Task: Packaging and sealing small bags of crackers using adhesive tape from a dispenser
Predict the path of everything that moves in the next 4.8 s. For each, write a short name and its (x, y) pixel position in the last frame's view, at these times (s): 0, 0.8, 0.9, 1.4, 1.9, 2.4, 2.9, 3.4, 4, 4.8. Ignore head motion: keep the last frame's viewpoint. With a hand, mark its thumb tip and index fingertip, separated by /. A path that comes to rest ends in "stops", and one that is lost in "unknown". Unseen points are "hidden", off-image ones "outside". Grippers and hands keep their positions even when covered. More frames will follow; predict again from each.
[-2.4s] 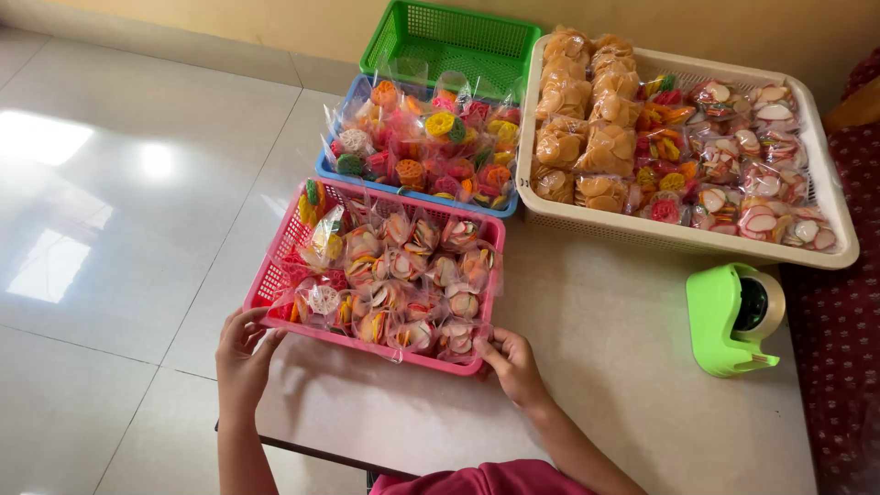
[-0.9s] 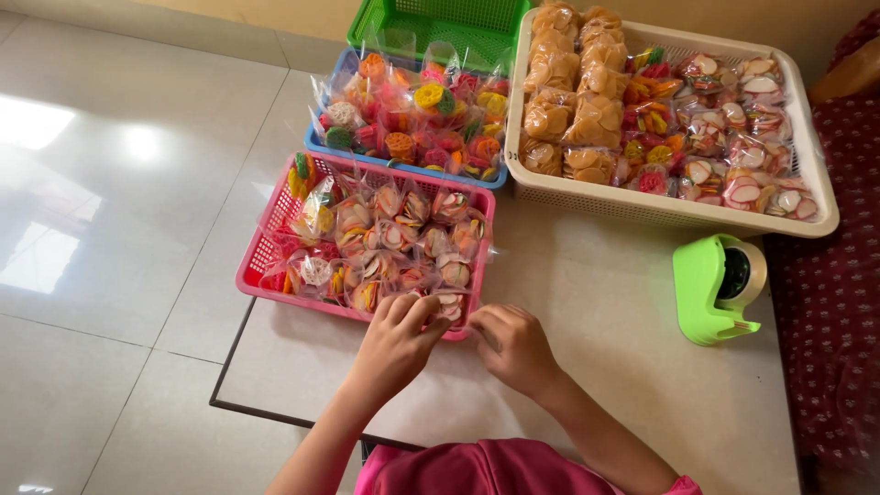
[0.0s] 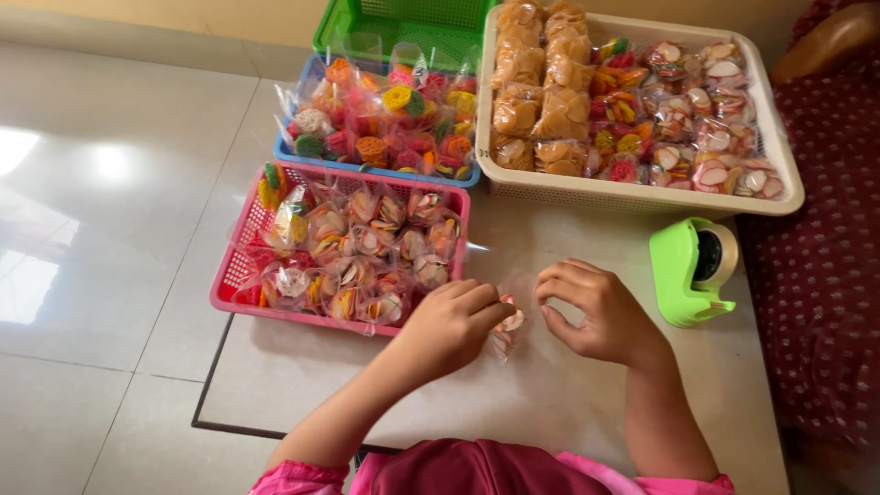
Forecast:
small clear bag of pink-edged crackers: (506, 323) (545, 318) (543, 316) (544, 319) (540, 320) (530, 341) (520, 378) (527, 363) (518, 343) (515, 336)
left hand: (503, 311)/(504, 317) (525, 305)/(518, 309) (531, 303)/(520, 309) (545, 316)/(536, 322) (539, 304)/(539, 297) (541, 360)/(546, 330) (523, 372)/(539, 359) (543, 366)/(538, 354) (537, 349)/(538, 338) (530, 328)/(525, 320)
right hand: (542, 305)/(540, 307) (584, 340)/(574, 323) (574, 349)/(568, 326) (575, 312)/(577, 312) (579, 311)/(580, 315) (588, 319)/(579, 308) (579, 357)/(561, 354) (563, 350)/(552, 355) (560, 319)/(550, 301) (574, 288)/(577, 289)

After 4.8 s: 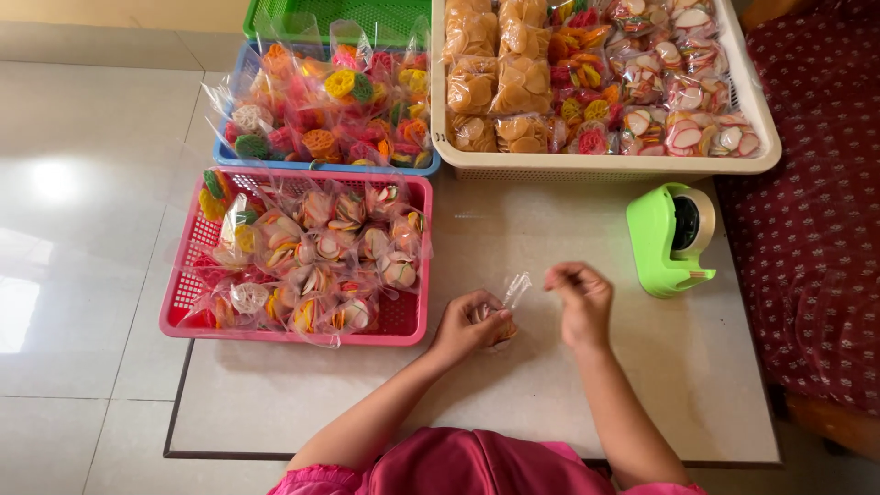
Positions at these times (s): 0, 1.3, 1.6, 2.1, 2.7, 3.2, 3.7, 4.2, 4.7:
small clear bag of pink-edged crackers: (496, 323) (487, 364) (484, 366) (495, 348) (495, 343) (490, 323) (493, 341) (495, 328) (491, 322)
left hand: (509, 316)/(503, 307) (506, 352)/(512, 338) (504, 352)/(507, 341) (518, 346)/(509, 332) (520, 340)/(507, 330) (509, 324)/(493, 309) (514, 338)/(500, 312) (508, 328)/(487, 307) (509, 321)/(501, 320)
right hand: (550, 270)/(553, 271) (530, 344)/(514, 346) (528, 351)/(514, 355) (514, 329)/(516, 335) (525, 287)/(519, 264) (508, 290)/(515, 295) (513, 315)/(489, 324) (520, 304)/(508, 312) (519, 296)/(508, 309)

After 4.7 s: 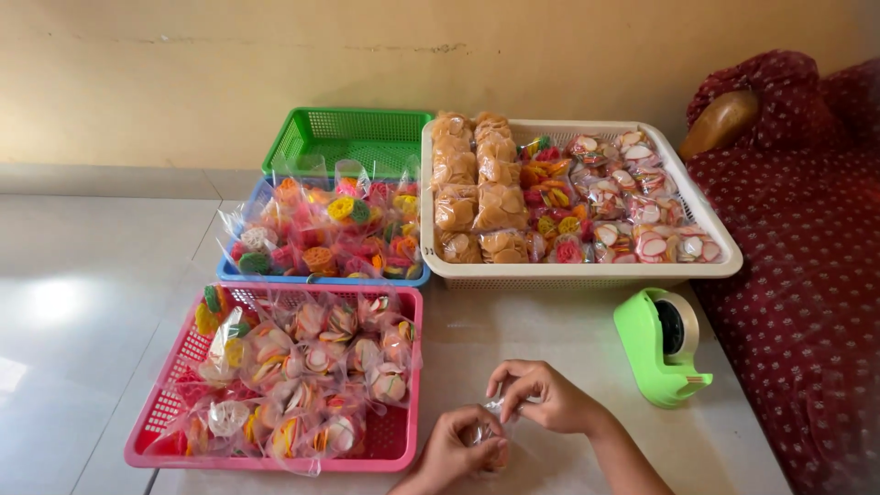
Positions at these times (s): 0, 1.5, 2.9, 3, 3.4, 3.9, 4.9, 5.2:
left hand: (507, 438)/(498, 438) (480, 405)/(476, 411) (465, 407)/(461, 401) (467, 412)/(464, 402) (483, 414)/(463, 390) (490, 415)/(467, 390) (492, 423)/(490, 400) (498, 429)/(493, 422)
right hand: (515, 409)/(504, 424) (480, 399)/(476, 399) (481, 405)/(471, 412) (486, 403)/(473, 407) (484, 400)/(470, 380) (476, 395)/(481, 407) (485, 404)/(482, 406) (487, 402)/(482, 404)

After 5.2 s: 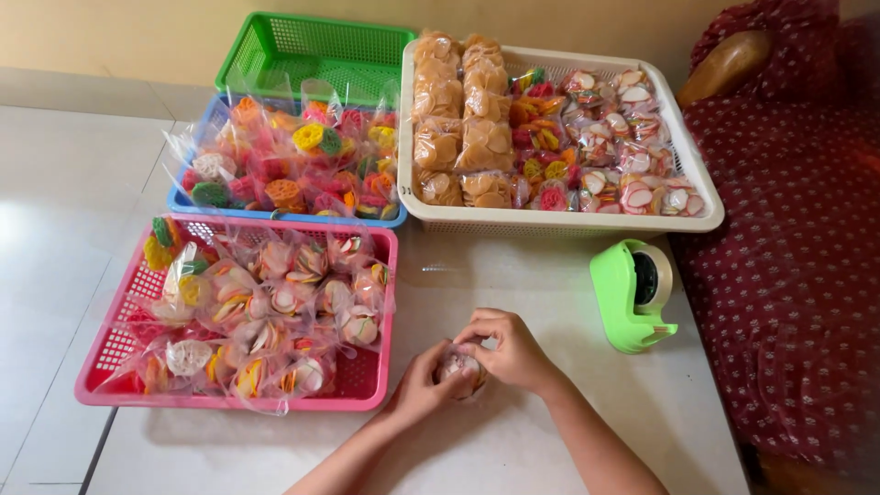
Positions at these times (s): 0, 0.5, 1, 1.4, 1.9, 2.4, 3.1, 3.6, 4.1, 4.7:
small clear bag of pink-edged crackers: (461, 371) (454, 375) (463, 380) (461, 381) (459, 382) (463, 383) (473, 384) stops
left hand: (468, 370)/(464, 364) (458, 372)/(467, 356) (466, 370)/(467, 371) (464, 376)/(466, 374) (475, 402)/(474, 369) (474, 394)/(479, 371) (485, 423)/(485, 358) (481, 391)/(477, 361) stops
right hand: (459, 345)/(454, 347) (463, 365)/(456, 365) (462, 377)/(461, 376) (458, 380)/(456, 381) (482, 369)/(470, 370) (468, 384)/(464, 384) (476, 396)/(484, 365) (666, 325)/(676, 314) (659, 322)/(661, 322) (677, 326)/(669, 328)

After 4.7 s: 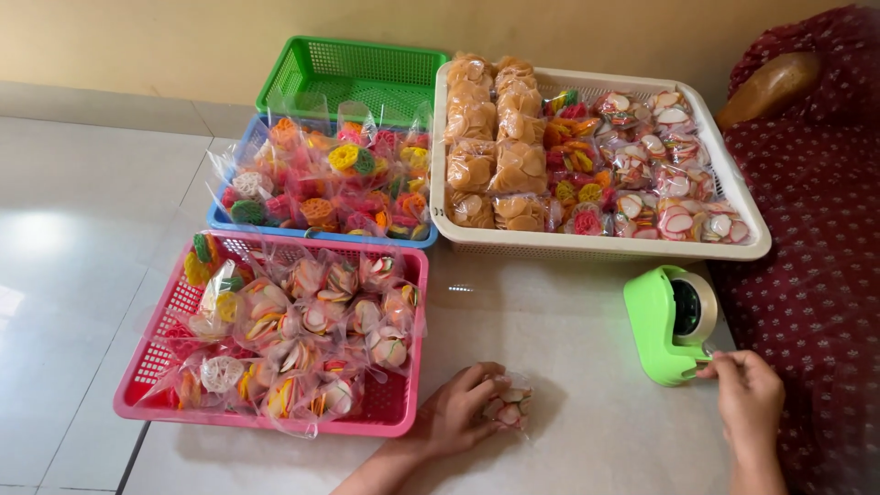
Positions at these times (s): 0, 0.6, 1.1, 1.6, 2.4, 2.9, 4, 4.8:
small clear bag of pink-edged crackers: (507, 407) (509, 405) (508, 406) (509, 404) (510, 406) (510, 404) (514, 388) (496, 372)
left hand: (510, 422)/(510, 387) (508, 423)/(511, 387) (510, 425)/(509, 385) (509, 426)/(508, 386) (509, 426)/(508, 386) (510, 425)/(508, 385) (502, 405)/(500, 402) (504, 392)/(496, 364)
right hand: (720, 359)/(711, 359) (707, 368)/(701, 378) (702, 371)/(702, 383) (697, 376)/(692, 382) (700, 373)/(698, 384) (656, 396)/(651, 397) (521, 395)/(517, 403) (522, 400)/(523, 419)

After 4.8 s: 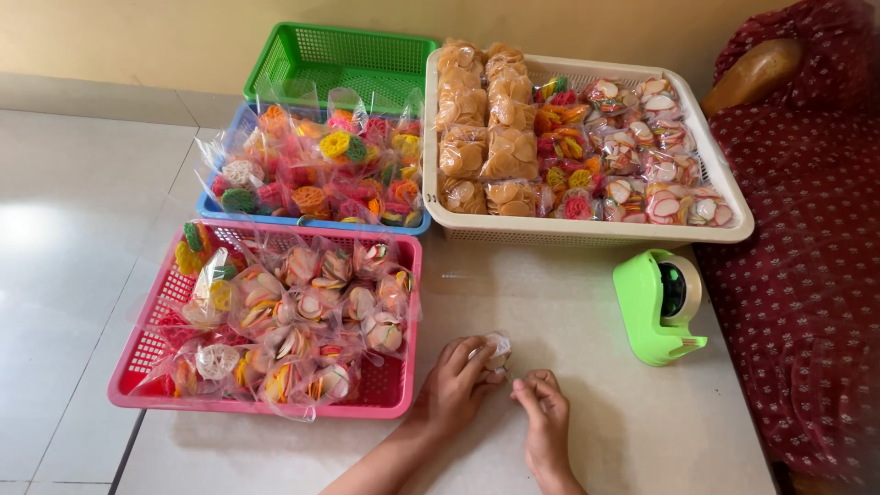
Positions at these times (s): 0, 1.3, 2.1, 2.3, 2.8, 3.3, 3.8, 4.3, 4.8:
small clear bag of pink-edged crackers: (492, 355) (494, 364) (508, 376) (503, 369) (497, 374) (530, 356) (739, 113) (698, 49) (669, 55)
left hand: (501, 374)/(493, 347) (494, 381)/(495, 353) (497, 375)/(479, 339) (502, 384)/(494, 341) (502, 382)/(498, 352) (538, 364)/(531, 335) (750, 120)/(708, 75) (693, 61)/(683, 34) (640, 88)/(655, 50)
right hand: (518, 383)/(520, 400) (494, 387)/(511, 369) (523, 376)/(514, 356) (523, 375)/(515, 349) (510, 381)/(508, 352) (546, 375)/(546, 336) (746, 131)/(776, 103) (713, 60)/(735, 30) (678, 61)/(677, 38)

